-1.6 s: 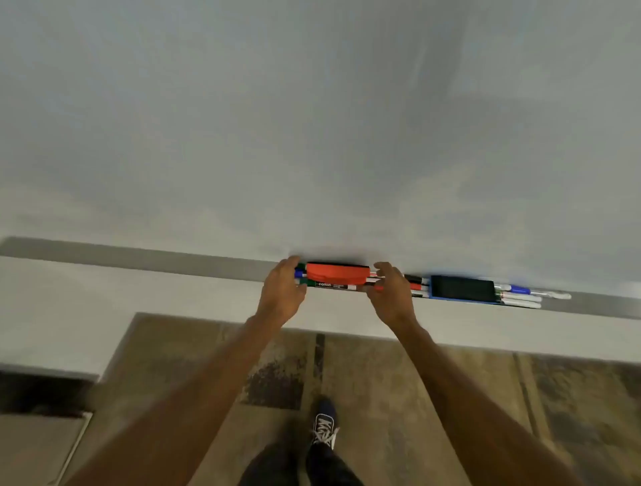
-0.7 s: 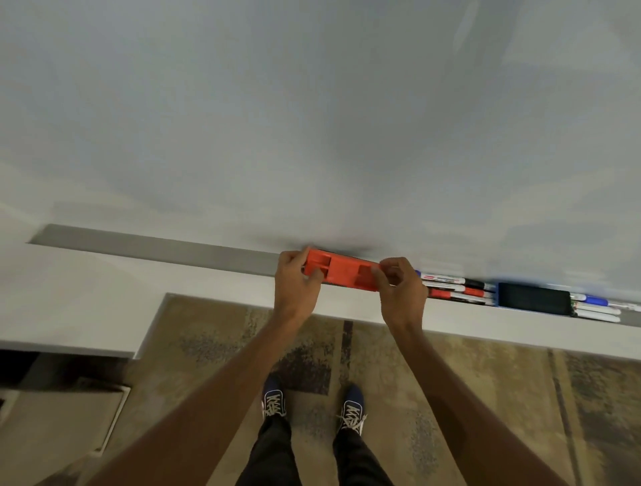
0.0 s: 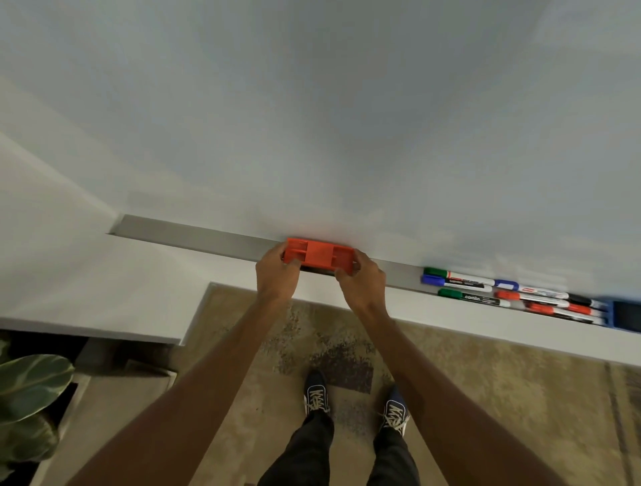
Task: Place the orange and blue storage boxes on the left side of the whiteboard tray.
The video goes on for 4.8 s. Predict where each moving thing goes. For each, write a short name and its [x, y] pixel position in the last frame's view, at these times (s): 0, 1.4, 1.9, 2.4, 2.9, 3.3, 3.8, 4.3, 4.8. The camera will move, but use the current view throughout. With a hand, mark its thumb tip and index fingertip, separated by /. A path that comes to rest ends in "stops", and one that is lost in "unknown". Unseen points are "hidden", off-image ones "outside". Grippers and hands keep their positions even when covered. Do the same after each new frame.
blue storage box: [626, 316] [626, 316] [626, 316] [637, 320] [636, 318] [596, 312] [479, 290] [388, 270] [383, 270]
left hand: [293, 259]/[303, 248] [443, 287]/[423, 250] [603, 330]/[572, 296] outside/[613, 308] [639, 333]/[621, 304] [600, 302]/[570, 306] [460, 272]/[450, 290] [373, 275]/[365, 268] [363, 279]/[358, 268]
right hand: [340, 271]/[338, 259] [482, 286]/[507, 263] outside outside outside outside [523, 292]/[516, 292] [413, 289]/[423, 270] [402, 287]/[412, 274]

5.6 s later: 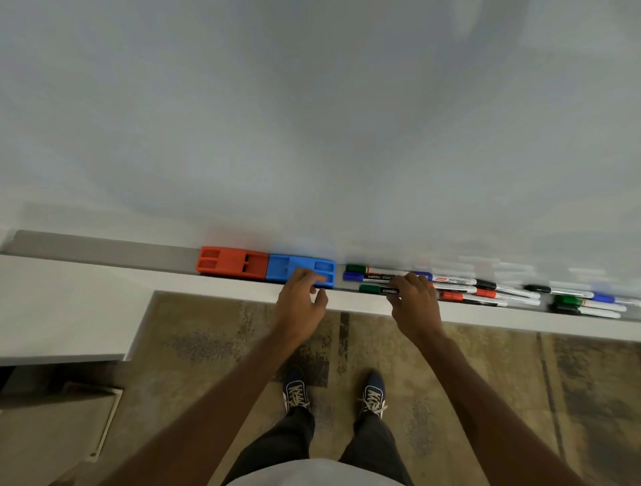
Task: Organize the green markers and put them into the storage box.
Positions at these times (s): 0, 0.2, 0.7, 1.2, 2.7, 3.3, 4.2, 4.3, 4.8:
green marker with black label: [387, 291] [390, 290] [379, 293] [373, 302] [369, 299] [361, 308] [407, 310] [414, 313] [437, 318]
green marker with white barrel: [377, 271] [377, 271] [377, 271] [377, 271] [369, 284] [361, 301] [406, 302] [413, 305] [435, 310]
blue marker with black label: [374, 278] [374, 278] [374, 278] [374, 278] hidden [372, 289] [467, 287] stops
left hand: [321, 291]/[322, 280] [336, 296]/[337, 286] [375, 288]/[374, 288] [364, 291]/[362, 291] [366, 287]/[356, 282] [357, 292]/[341, 275] [402, 295]/[388, 279] [410, 297]/[395, 281] [435, 304]/[419, 287]
right hand: [392, 299]/[394, 287] [397, 301]/[394, 286] [385, 300]/[383, 291] [414, 300]/[404, 282] [396, 305]/[390, 295] [412, 298]/[398, 285] [511, 318]/[497, 296] [516, 320]/[501, 298] [515, 314]/[504, 297]

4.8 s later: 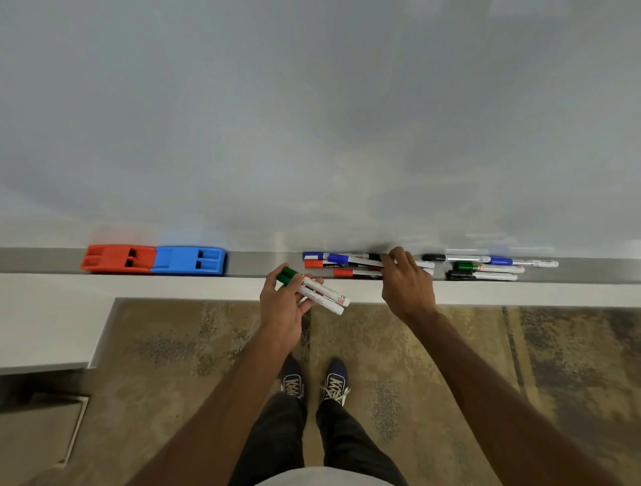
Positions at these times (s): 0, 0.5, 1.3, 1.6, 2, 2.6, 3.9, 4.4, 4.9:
green marker with black label: [311, 295] [336, 291] [440, 300] [439, 302] [438, 302] [431, 302] [270, 274] [261, 266] [258, 272]
green marker with white barrel: [317, 288] [342, 284] [451, 292] [450, 295] [448, 295] [440, 293] [273, 266] [263, 260] [259, 263]
green marker with white barrel: [488, 268] [488, 268] [488, 268] [488, 268] [488, 268] [500, 264] [280, 257] [267, 253] [262, 255]
left hand: [303, 280]/[293, 265] [331, 274]/[323, 259] [442, 284]/[425, 267] [443, 285]/[424, 269] [440, 286]/[422, 268] [433, 284]/[413, 266] [258, 254]/[244, 252] [219, 272]/[210, 266] [276, 290]/[253, 251]
right hand: [398, 284]/[390, 269] [415, 284]/[411, 267] [556, 289]/[540, 275] [555, 284]/[540, 274] [549, 285]/[538, 274] [542, 277]/[542, 269] [300, 267]/[301, 258] [285, 263]/[285, 251] [277, 257]/[280, 253]

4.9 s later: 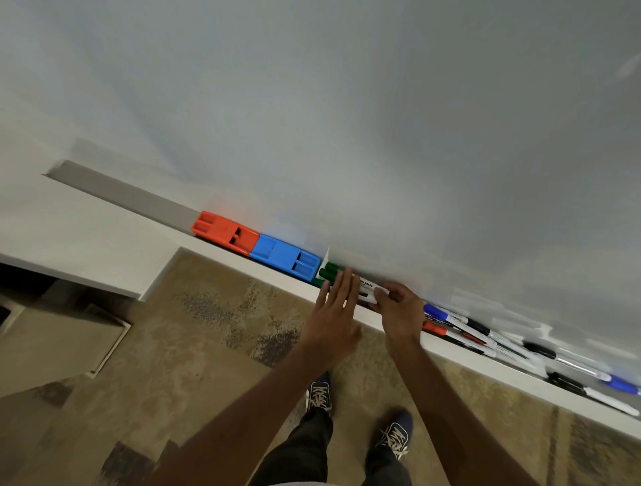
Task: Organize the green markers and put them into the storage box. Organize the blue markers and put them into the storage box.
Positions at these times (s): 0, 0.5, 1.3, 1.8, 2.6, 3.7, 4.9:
blue marker with black label: [457, 323] [457, 323] [457, 323] [442, 324] [394, 334] [386, 341] [397, 349]
blue marker with white barrel: [419, 303] [419, 303] [419, 303] [419, 303] [419, 303] [396, 303] [409, 343]
left hand: [362, 321]/[353, 275] [350, 320]/[344, 275] [378, 328]/[380, 295] [425, 329]/[417, 315] [383, 320]/[382, 318] [378, 314]/[383, 312] [391, 326]/[388, 311]
right hand: [375, 290]/[378, 286] [367, 279]/[378, 280] [462, 341]/[461, 326] [461, 347]/[451, 326] [442, 339]/[435, 317] [410, 330]/[405, 314] [460, 340]/[448, 325]

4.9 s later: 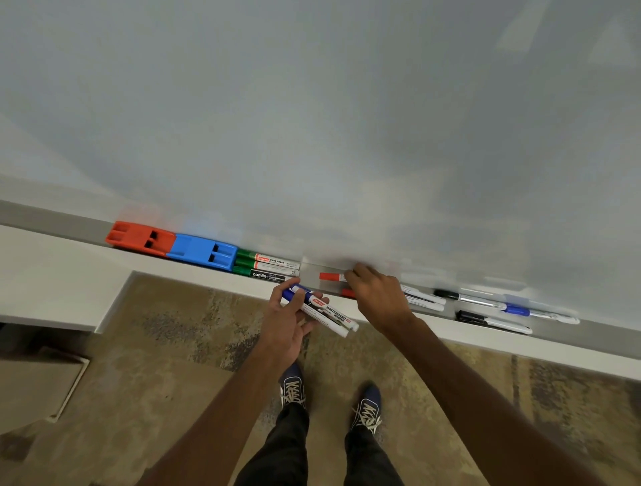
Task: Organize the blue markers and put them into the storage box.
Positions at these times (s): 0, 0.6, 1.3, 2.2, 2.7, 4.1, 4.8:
blue marker with black label: [316, 316] [361, 321] [417, 335] [424, 339] [359, 332] [336, 325] [338, 311]
blue marker with white barrel: [325, 309] [374, 315] [433, 327] [435, 336] [369, 326] [346, 318] [346, 304]
blue marker with silvery barrel: [542, 315] [542, 315] [540, 316] [442, 330] [377, 319] [352, 312] [353, 298]
red marker: [351, 294] [351, 294] [351, 294] [351, 294] [421, 312] [402, 304] [417, 306]
red marker: [344, 279] [406, 300] stops
left hand: [302, 294]/[301, 283] [350, 300]/[350, 288] [409, 312]/[405, 299] [417, 310]/[412, 293] [362, 306]/[348, 292] [335, 299]/[323, 287] [336, 287]/[320, 279]
right hand: [368, 295]/[354, 284] [430, 319]/[423, 300] [561, 352]/[544, 334] [442, 325]/[442, 315] [390, 303]/[385, 298] [426, 323]/[410, 302] [366, 314]/[365, 305]

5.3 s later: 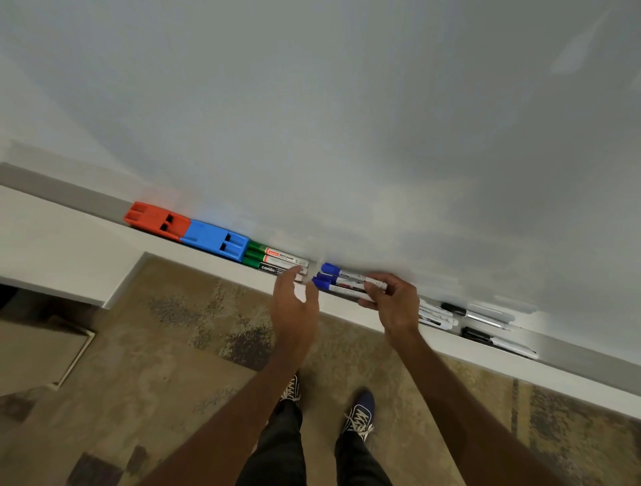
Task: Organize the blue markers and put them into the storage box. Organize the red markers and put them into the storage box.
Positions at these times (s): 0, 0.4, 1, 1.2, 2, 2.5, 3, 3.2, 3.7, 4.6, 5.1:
blue marker with silvery barrel: [354, 277] [342, 275] stops
red marker: [431, 321] [431, 321] [431, 321] [425, 321] [403, 322] [393, 328] [382, 328] [379, 327] [385, 322] [395, 343] [402, 345]
red marker: [423, 315] [423, 315] [423, 315] [423, 315] [423, 315] [423, 315] [423, 315] [423, 315] [423, 315] [423, 315] [407, 328]
red marker: [403, 303] [403, 303] [403, 303] [403, 303] [403, 303] [403, 303] [399, 309] [397, 310] [373, 303] [379, 328] [383, 330]
left hand: [309, 280]/[297, 264] [344, 322]/[337, 273] [345, 328]/[334, 276] [351, 320]/[344, 274] [392, 316]/[391, 317] [378, 314]/[380, 314] [367, 316]/[371, 318] [364, 316]/[368, 317] [371, 307]/[379, 301] [383, 320]/[376, 302] [393, 324]/[382, 300]
right hand: [366, 286]/[367, 278] [350, 276]/[359, 276] [355, 272]/[364, 276] [378, 293]/[383, 283] [412, 335]/[410, 323] [433, 336]/[427, 323] [392, 315]/[390, 308] [388, 315]/[388, 307] [382, 306]/[379, 300] [436, 326]/[424, 313] [409, 330]/[408, 327]

